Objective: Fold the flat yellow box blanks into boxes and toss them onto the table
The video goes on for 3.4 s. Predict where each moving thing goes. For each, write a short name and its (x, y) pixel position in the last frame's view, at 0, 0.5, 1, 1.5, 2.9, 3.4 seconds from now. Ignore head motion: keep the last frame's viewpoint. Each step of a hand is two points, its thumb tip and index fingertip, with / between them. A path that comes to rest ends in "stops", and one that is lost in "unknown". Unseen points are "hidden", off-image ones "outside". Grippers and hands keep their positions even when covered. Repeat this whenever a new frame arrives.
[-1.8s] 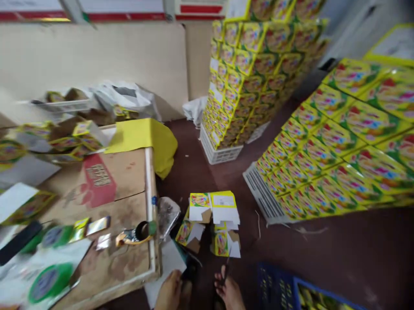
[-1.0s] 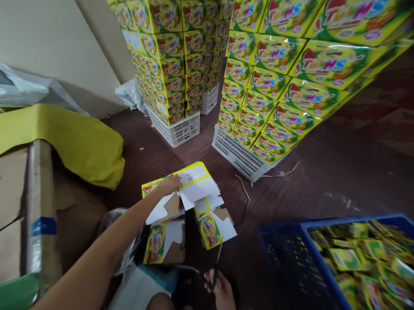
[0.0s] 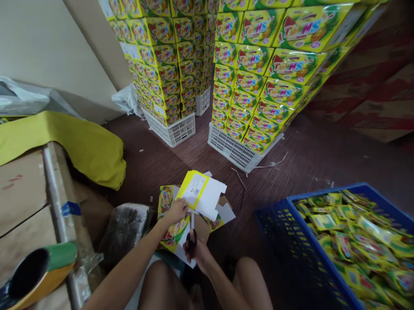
black-handled scissors: (192, 236) (189, 238) (187, 236) (148, 284) hidden outside
stack of flat yellow box blanks: (192, 211) (191, 212) (192, 214) (163, 246) (198, 218) (191, 219)
left hand: (187, 207)/(185, 211) (189, 208)/(185, 212) (185, 205)/(184, 209) outside (193, 203)/(185, 199) (191, 208)/(181, 202)
right hand: (192, 231)/(188, 246) (188, 231)/(184, 247) (186, 232)/(184, 246) outside (210, 216)/(201, 221) (207, 218)/(199, 226)

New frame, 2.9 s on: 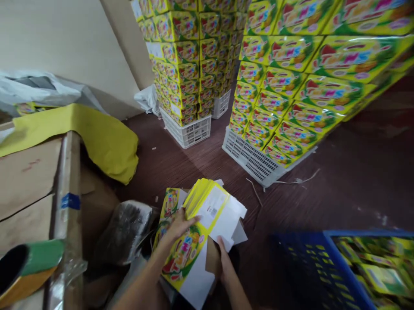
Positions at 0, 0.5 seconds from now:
stack of flat yellow box blanks: (202, 237) (193, 236)

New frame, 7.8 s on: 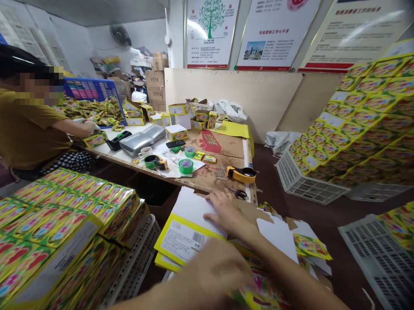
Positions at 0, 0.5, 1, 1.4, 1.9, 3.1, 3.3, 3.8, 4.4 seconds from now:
stack of flat yellow box blanks: (226, 250) (257, 278) (283, 284) (280, 276) (280, 283) (263, 290) stops
yellow box blank with white flaps: (217, 239) (245, 267) (269, 274) (267, 267) (268, 275) (242, 229) (243, 231) (251, 234) (250, 235)
left hand: (226, 270)/(238, 250) (199, 268)/(188, 220) (215, 264)/(223, 236) (217, 263)/(214, 232) (213, 272)/(203, 231) (218, 203)/(210, 212) (210, 201)/(210, 201) (217, 216)/(222, 197) (231, 216)/(230, 215)
right hand: (204, 215)/(206, 202) (225, 217)/(228, 214) (275, 246)/(274, 244) (259, 239)/(254, 233) (243, 234)/(241, 233) (251, 224)/(238, 223) (254, 232)/(241, 228) (307, 239)/(336, 225) (261, 217)/(265, 217)

